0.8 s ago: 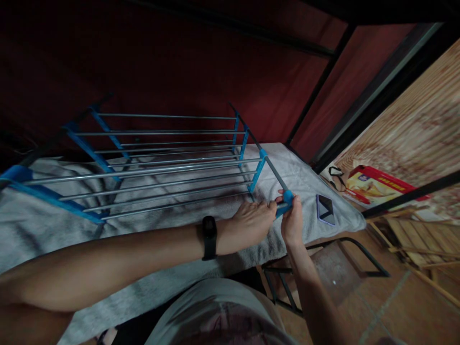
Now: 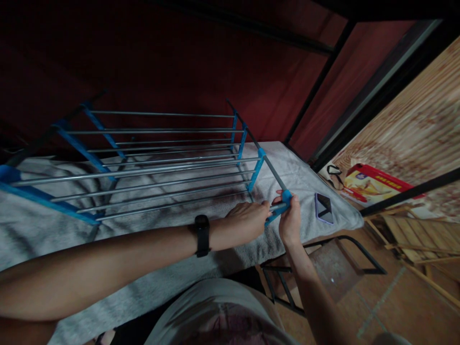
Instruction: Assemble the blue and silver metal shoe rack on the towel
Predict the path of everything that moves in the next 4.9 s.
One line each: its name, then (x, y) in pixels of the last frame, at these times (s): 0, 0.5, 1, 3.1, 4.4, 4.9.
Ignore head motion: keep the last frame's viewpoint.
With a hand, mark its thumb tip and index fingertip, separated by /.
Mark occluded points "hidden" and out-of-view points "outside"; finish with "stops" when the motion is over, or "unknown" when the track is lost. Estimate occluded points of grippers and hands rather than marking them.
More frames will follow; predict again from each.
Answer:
blue and silver metal shoe rack: (178, 173) (178, 174) (172, 184) (182, 194) (169, 197) (165, 198)
left hand: (267, 215)/(266, 214) (268, 217)/(266, 214) (247, 222)/(258, 216) outside outside outside
right hand: (296, 197)/(280, 195) (296, 196)/(280, 195) (295, 195)/(280, 195) (258, 243)/(257, 244) (161, 257)/(165, 250) (113, 280)/(119, 268)

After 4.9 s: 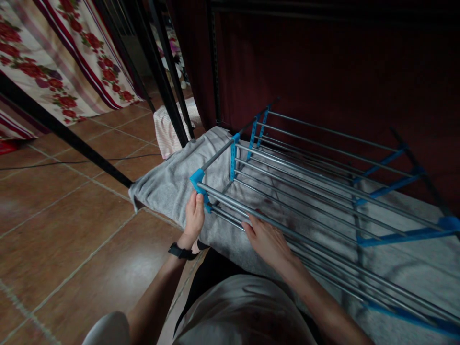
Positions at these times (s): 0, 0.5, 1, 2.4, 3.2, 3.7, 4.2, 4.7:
left hand: (202, 195)/(207, 193) (200, 195)/(205, 193) (201, 195)/(202, 193) (199, 193)/(204, 196) (201, 193)/(203, 197) (185, 170)/(195, 172) (235, 141)/(235, 139) (240, 142)/(238, 144)
right hand: (246, 224)/(245, 218) (199, 201)/(205, 195) (198, 196)/(203, 194) (204, 200)/(205, 201) (214, 205)/(218, 207) (223, 259)/(209, 242) (300, 168)/(290, 160) (270, 165)/(270, 165)

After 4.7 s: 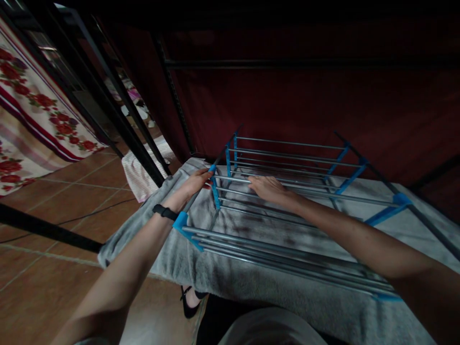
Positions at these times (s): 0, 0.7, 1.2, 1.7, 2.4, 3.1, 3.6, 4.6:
left hand: (217, 173)/(215, 174) (214, 171)/(214, 174) (213, 171)/(214, 174) (213, 172)/(214, 173) (215, 171)/(216, 173) (215, 171)/(216, 175) (216, 171)/(217, 174) (253, 172)/(252, 163)
right hand: (250, 187)/(250, 186) (248, 187)/(251, 187) (247, 186)/(251, 186) (248, 185)/(251, 186) (246, 185)/(250, 186) (246, 182)/(248, 187) (244, 181)/(247, 186) (337, 189)/(325, 177)

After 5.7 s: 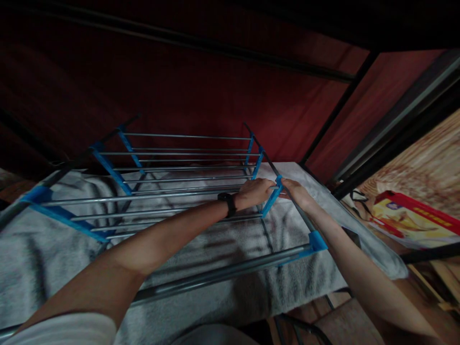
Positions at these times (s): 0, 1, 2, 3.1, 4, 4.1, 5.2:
left hand: (271, 190)/(275, 192) (271, 189)/(270, 194) (260, 210)/(264, 208) (271, 203)/(268, 203) (272, 201)/(271, 204) (271, 200)/(271, 204) (263, 196)/(268, 197)
right hand: (280, 179)/(274, 184) (277, 179)/(273, 184) (267, 207)/(268, 205) (268, 203)/(266, 205) (268, 205)/(264, 204) (268, 205)/(264, 203) (283, 182)/(274, 183)

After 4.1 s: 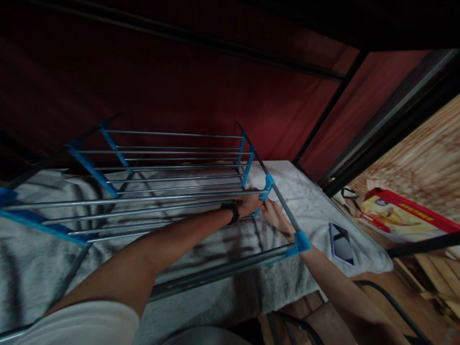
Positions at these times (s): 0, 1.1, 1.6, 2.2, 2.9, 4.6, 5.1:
left hand: (263, 200)/(263, 203) (255, 196)/(259, 196) (255, 191)/(263, 189) (256, 191)/(261, 191) (258, 191)/(263, 190) (236, 225)/(243, 216) unknown
right hand: (260, 204)/(256, 202) (273, 181)/(266, 182) (273, 181)/(265, 182) (273, 180)/(265, 183) (272, 181)/(265, 183) (262, 216)/(257, 212) (256, 214)/(253, 208)

